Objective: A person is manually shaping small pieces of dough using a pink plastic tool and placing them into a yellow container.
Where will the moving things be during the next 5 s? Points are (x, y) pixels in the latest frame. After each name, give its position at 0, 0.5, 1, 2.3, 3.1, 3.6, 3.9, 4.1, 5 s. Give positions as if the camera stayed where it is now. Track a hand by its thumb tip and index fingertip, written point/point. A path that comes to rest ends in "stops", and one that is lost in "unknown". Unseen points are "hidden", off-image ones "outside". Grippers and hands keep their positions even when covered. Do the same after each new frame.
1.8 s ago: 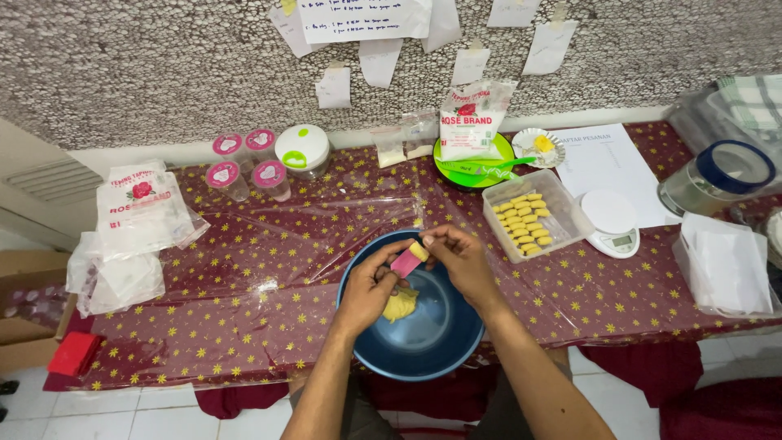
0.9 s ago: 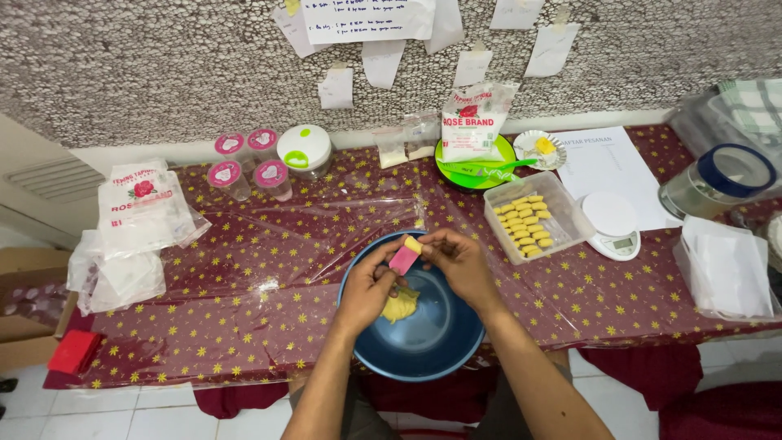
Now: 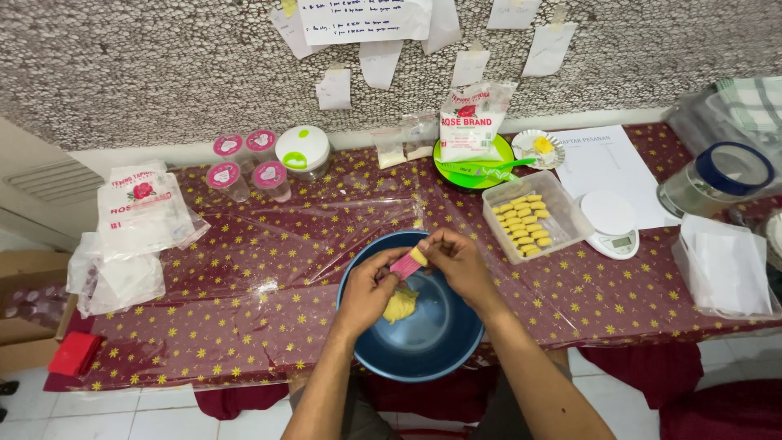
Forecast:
pink plastic spatula: (404, 265) (405, 260) (406, 259) (391, 246) (389, 250) (390, 249) (396, 248) (398, 250) (391, 244)
small yellow dough piece: (418, 255) (414, 243) (416, 243) (410, 250) (405, 258) (405, 255) (409, 255) (408, 258) (544, 211)
left hand: (396, 278)/(409, 250) (404, 276)/(408, 247) (404, 277)/(408, 249) (396, 259)/(403, 249) (400, 262)/(396, 259) (397, 262)/(397, 260) (400, 259)/(404, 256) (400, 261)/(405, 257) (391, 259)/(396, 255)
right hand: (420, 244)/(419, 247) (412, 248)/(414, 237) (415, 250)/(412, 232) (415, 251)/(408, 237) (404, 268)/(403, 243) (406, 264)/(402, 245) (409, 263)/(407, 245) (409, 265)/(409, 249) (554, 218)/(548, 207)

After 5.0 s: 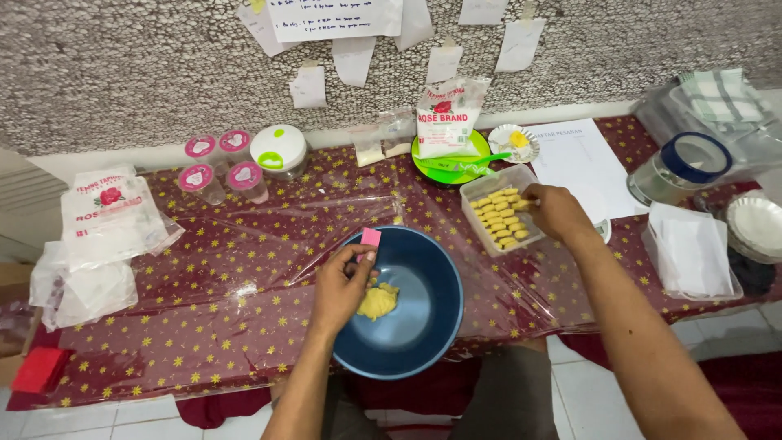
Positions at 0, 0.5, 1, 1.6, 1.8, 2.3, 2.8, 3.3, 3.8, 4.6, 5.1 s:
pink plastic spatula: (369, 242) (374, 240) (357, 235) (372, 264) (375, 265) (376, 262) (377, 259) (378, 256) (378, 252) (377, 246) (381, 253)
small yellow dough piece: hidden hidden hidden hidden hidden (390, 285) (390, 287) (391, 270) (392, 251) (387, 252) (387, 255)
left hand: (370, 256)/(375, 252) (375, 256)/(380, 251) (358, 253)/(365, 243) (376, 290)/(381, 276) (382, 306)/(381, 283) (383, 296)/(383, 291) (389, 299)/(381, 294) (392, 284)/(382, 276) (387, 255)/(388, 268) (367, 264)/(379, 259) (373, 258)/(383, 239)
right hand: (530, 211)/(524, 200) (523, 222)/(515, 211) (471, 214)/(465, 201) (388, 307)/(388, 296) (390, 303)/(389, 294) (386, 294)/(385, 287) (388, 294)/(387, 289) (379, 258)/(379, 258) (381, 258)/(381, 247) (387, 253)/(377, 246) (383, 262)/(378, 256)

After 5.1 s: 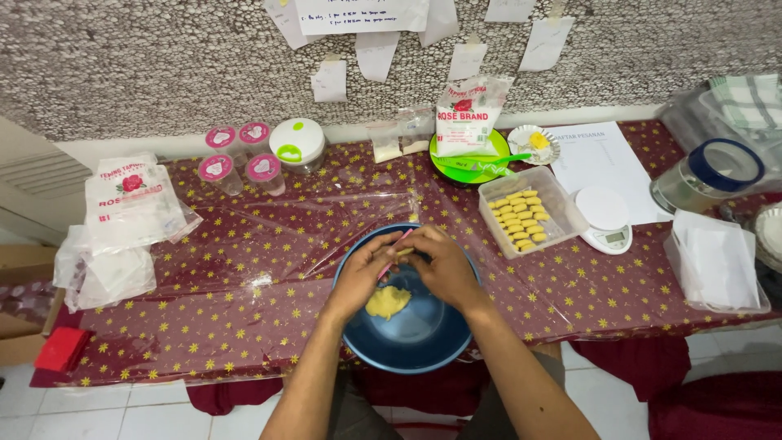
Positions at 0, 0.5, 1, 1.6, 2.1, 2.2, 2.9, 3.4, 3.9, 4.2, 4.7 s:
pink plastic spatula: (398, 249) (406, 248) (395, 255) (403, 243) (387, 244) (385, 238) (383, 228) (404, 239) (402, 240) (404, 239) (409, 240)
small yellow dough piece: (404, 252) (398, 249) (401, 249) (407, 253) (379, 250) (376, 245) (380, 238) (396, 245) stops
left hand: (390, 254)/(401, 236) (393, 256)/(398, 238) (404, 262)/(397, 250) (402, 255)/(397, 245) (390, 252)/(383, 247) (387, 244)/(380, 240) (377, 241)/(378, 233) (395, 255)/(396, 232) (395, 257)/(392, 234) (392, 252)/(395, 237) (396, 255)/(399, 237)
right hand: (400, 259)/(396, 252) (395, 259)/(398, 242) (402, 251)/(403, 241) (402, 258)/(401, 251) (414, 240)/(408, 245) (400, 252)/(401, 253) (397, 287)/(395, 284) (404, 245)/(409, 218) (400, 251)/(405, 218) (400, 250)/(406, 218) (403, 247)/(410, 222)

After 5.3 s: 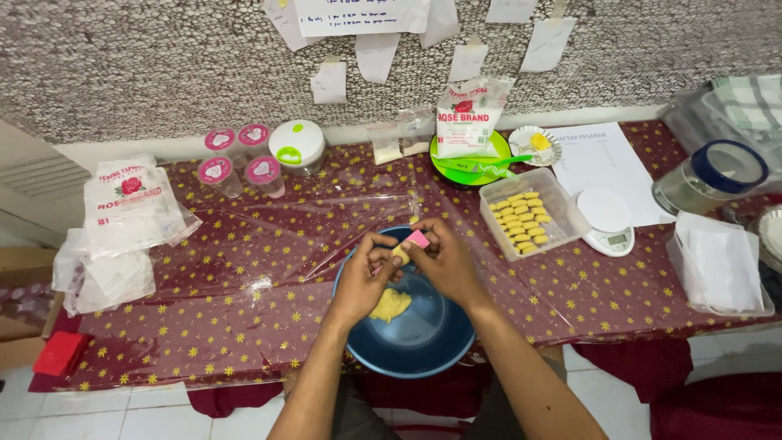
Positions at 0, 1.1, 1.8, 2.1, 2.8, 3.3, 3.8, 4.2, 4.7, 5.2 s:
right hand: (405, 245)/(411, 228) (396, 257)/(405, 226) (400, 259)/(403, 226) (403, 256)/(407, 228) (410, 244)/(408, 233) (405, 248)/(409, 234) (403, 253)/(408, 237) (407, 252)/(410, 244) (412, 245)/(407, 229) (398, 264)/(402, 225)

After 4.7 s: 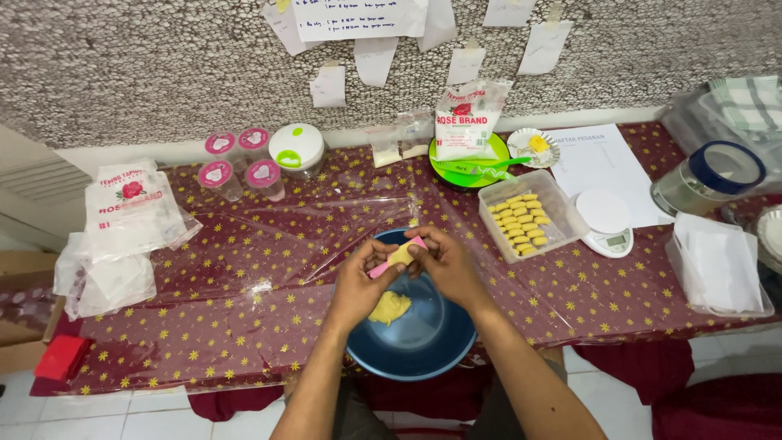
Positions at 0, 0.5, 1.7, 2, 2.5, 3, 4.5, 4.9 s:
left hand: (404, 267)/(395, 248) (392, 261)/(395, 246) (392, 260)/(393, 253) (392, 257)/(386, 251) (398, 262)/(398, 252) (401, 264)/(402, 253) (391, 257)/(394, 250) (399, 262)/(398, 255)
right hand: (412, 248)/(407, 232) (398, 267)/(401, 228) (398, 266)/(401, 230) (401, 260)/(400, 234) (410, 250)/(405, 242) (408, 251)/(404, 251) (405, 250)/(398, 244) (406, 253)/(406, 253)

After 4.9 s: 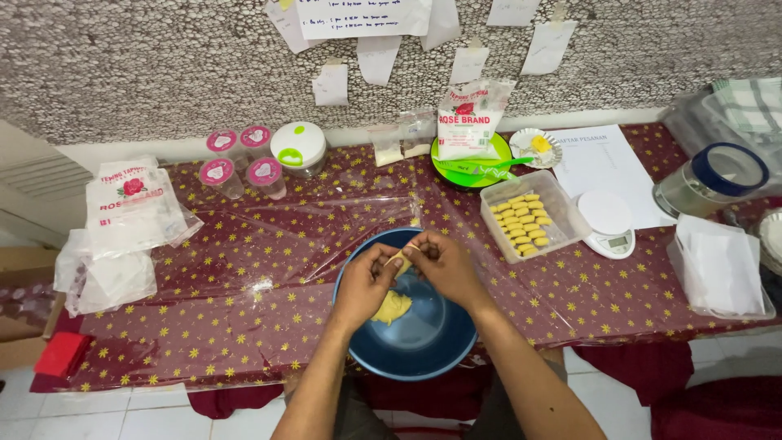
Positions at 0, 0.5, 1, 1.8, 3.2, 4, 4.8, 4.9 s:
small yellow dough piece: (401, 260) (404, 264) (403, 260) (403, 260) (396, 248) (397, 247) stops
left hand: (400, 262)/(399, 254) (402, 263)/(404, 261) (400, 262)/(399, 263) (400, 262)/(400, 263) (384, 249)/(395, 242) (390, 252)/(395, 241) (388, 260)/(393, 233) (386, 257)/(391, 231)
right hand: (408, 252)/(408, 252) (409, 251)/(408, 255) (409, 245)/(407, 253) (414, 245)/(411, 257) (408, 241)/(404, 246) (396, 263)/(401, 245) (399, 262)/(407, 223) (397, 263)/(407, 220)

